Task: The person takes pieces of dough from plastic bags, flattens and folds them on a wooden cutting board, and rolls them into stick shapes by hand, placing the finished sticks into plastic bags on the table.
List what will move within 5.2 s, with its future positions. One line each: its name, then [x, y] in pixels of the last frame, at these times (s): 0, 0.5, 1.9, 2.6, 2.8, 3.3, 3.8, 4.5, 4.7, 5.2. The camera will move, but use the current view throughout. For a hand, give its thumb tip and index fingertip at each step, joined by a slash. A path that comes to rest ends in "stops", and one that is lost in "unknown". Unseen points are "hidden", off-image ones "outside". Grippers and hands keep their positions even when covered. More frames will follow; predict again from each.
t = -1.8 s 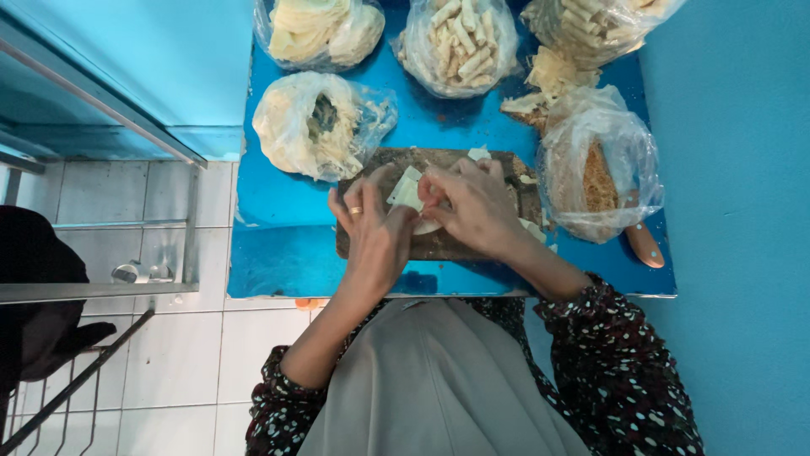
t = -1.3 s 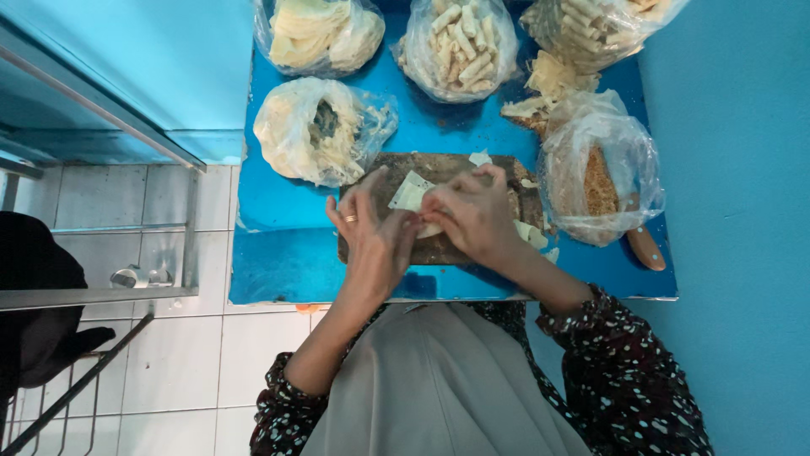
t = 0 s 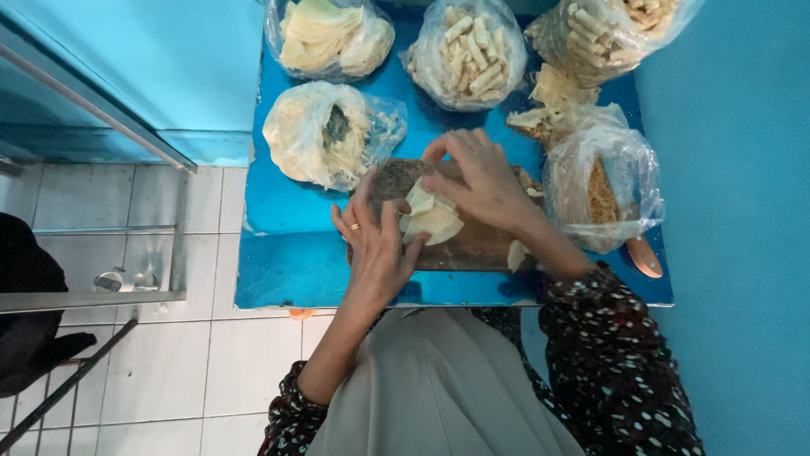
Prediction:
pastry wrapper roll: [429, 176] [470, 124] [439, 245] [424, 250] [425, 249] [425, 258] [435, 233] [437, 220] [439, 225] [431, 229]
left hand: [426, 237]/[404, 210] [423, 235]/[412, 208] [430, 256]/[427, 240] [427, 255]/[423, 236] [429, 253]/[424, 236] [421, 256]/[426, 245] [425, 239]/[422, 231] [422, 227]/[427, 213] [429, 237]/[428, 212] [413, 232]/[420, 225]
right hand: [420, 188]/[427, 161] [481, 127]/[480, 107] [450, 262]/[469, 206] [441, 250]/[453, 229] [443, 246]/[458, 211] [441, 269]/[445, 274] [444, 243]/[452, 196] [453, 231]/[462, 184] [454, 229]/[458, 191] [456, 245]/[479, 182]

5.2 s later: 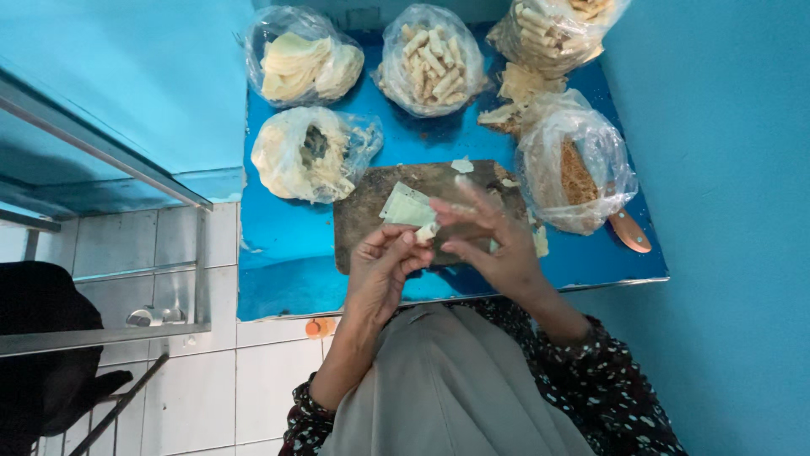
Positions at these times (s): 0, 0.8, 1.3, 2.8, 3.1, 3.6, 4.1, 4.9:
pastry wrapper roll: [425, 233] [376, 231] [436, 238] [414, 228] [399, 123] hidden hidden hidden
knife with wooden handle: [628, 229] [628, 229] [625, 219] [500, 274] [638, 215] [609, 219] [625, 228] [625, 228]
left hand: [408, 238]/[415, 231] [369, 241]/[367, 233] [440, 245]/[439, 234] [420, 234]/[411, 228] [399, 130]/[387, 128] [417, 29]/outside [400, 225]/[394, 209] [392, 242]/[380, 236]
right hand: [448, 245]/[460, 181] [537, 210]/[555, 167] [617, 229]/[640, 181] [515, 311]/[523, 269] [621, 238]/[653, 210] [590, 225]/[622, 177] [464, 262]/[453, 224] [572, 205]/[573, 164]

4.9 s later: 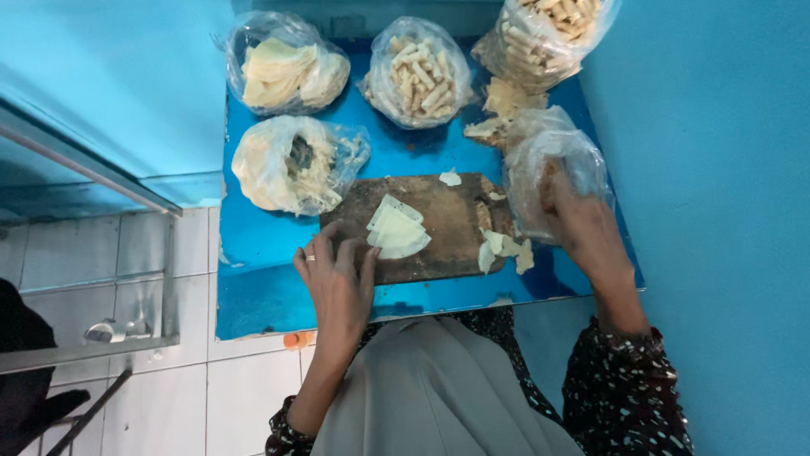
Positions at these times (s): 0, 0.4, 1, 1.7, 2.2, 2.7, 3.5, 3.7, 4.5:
left hand: [376, 252]/[363, 246] [383, 257]/[373, 255] [385, 258]/[375, 256] [393, 252]/[392, 239] [396, 253]/[393, 242] [392, 255]/[390, 245] [385, 239]/[383, 235] [386, 241]/[380, 234] [387, 230]/[381, 224]
right hand: [550, 215]/[551, 176] [543, 195]/[573, 165] [420, 263]/[401, 245] [429, 246]/[430, 212] [429, 248]/[436, 217] [421, 265]/[412, 228] [401, 231]/[398, 215] stops

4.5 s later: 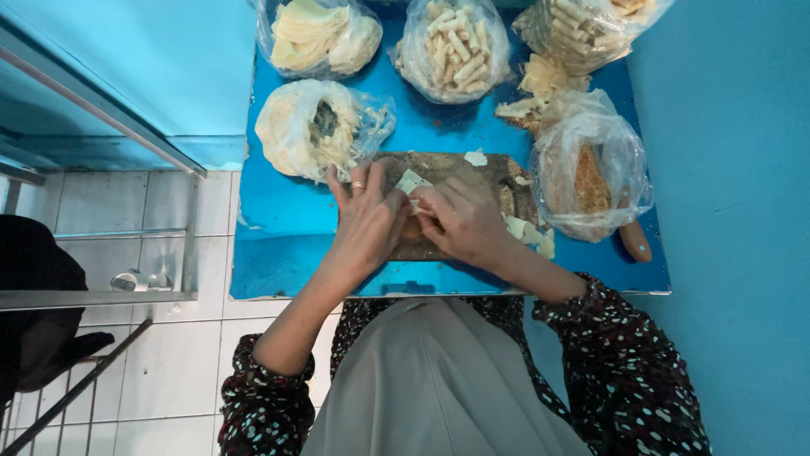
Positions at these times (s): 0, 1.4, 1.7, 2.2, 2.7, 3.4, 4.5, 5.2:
pastry wrapper roll: [413, 194] [419, 198] [420, 199] [421, 199] [423, 199] [426, 209] [419, 200] [420, 201]
right hand: [421, 216]/[418, 198] [436, 209]/[431, 193] [437, 218]/[428, 199] [436, 221]/[427, 202] [430, 226]/[429, 203] [435, 227]/[423, 194] [428, 215]/[428, 193] [430, 221]/[423, 199]

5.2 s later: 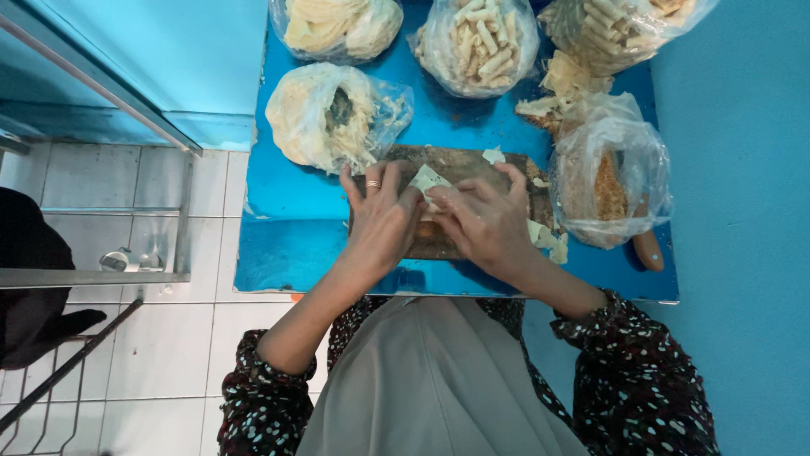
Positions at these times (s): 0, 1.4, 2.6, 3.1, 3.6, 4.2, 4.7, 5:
pastry wrapper roll: [429, 195] [428, 186] hidden [428, 166] outside [444, 190] [454, 219] [457, 227]
left hand: [420, 206]/[415, 200] [423, 199]/[416, 189] [422, 210]/[413, 161] [420, 210]/[405, 158] [417, 206]/[415, 170] [432, 204]/[426, 174] [442, 227]/[435, 209] [445, 235]/[446, 209]
right hand: [438, 216]/[433, 194] [436, 205]/[438, 188] [422, 165]/[437, 145] [429, 179]/[424, 146] outside [461, 188]/[453, 154] [463, 228]/[481, 184] [469, 239]/[491, 197]

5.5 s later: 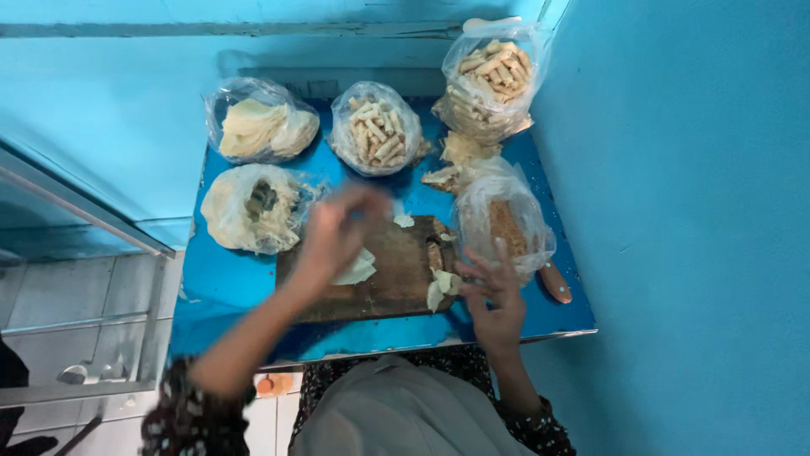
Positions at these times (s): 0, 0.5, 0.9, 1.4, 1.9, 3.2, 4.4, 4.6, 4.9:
pastry wrapper roll: [357, 266] [357, 266] [357, 266] [357, 266] [346, 255] [350, 256] [347, 253] [349, 254] [349, 248]
left hand: [382, 214]/[385, 202] [369, 90]/[360, 65] [319, 280]/[305, 275] [345, 279]/[330, 269] [349, 277]/[343, 273] [351, 290]/[350, 270] [351, 275]/[350, 258] [356, 271]/[351, 259] [362, 268]/[354, 261]
right hand: [464, 285]/[496, 243] [507, 244]/[516, 222] [509, 255]/[512, 228] [470, 224]/[490, 199] [371, 284]/[358, 264] [377, 278]/[366, 257] [367, 269]/[360, 243] [373, 268]/[358, 242] [370, 257]/[366, 233]

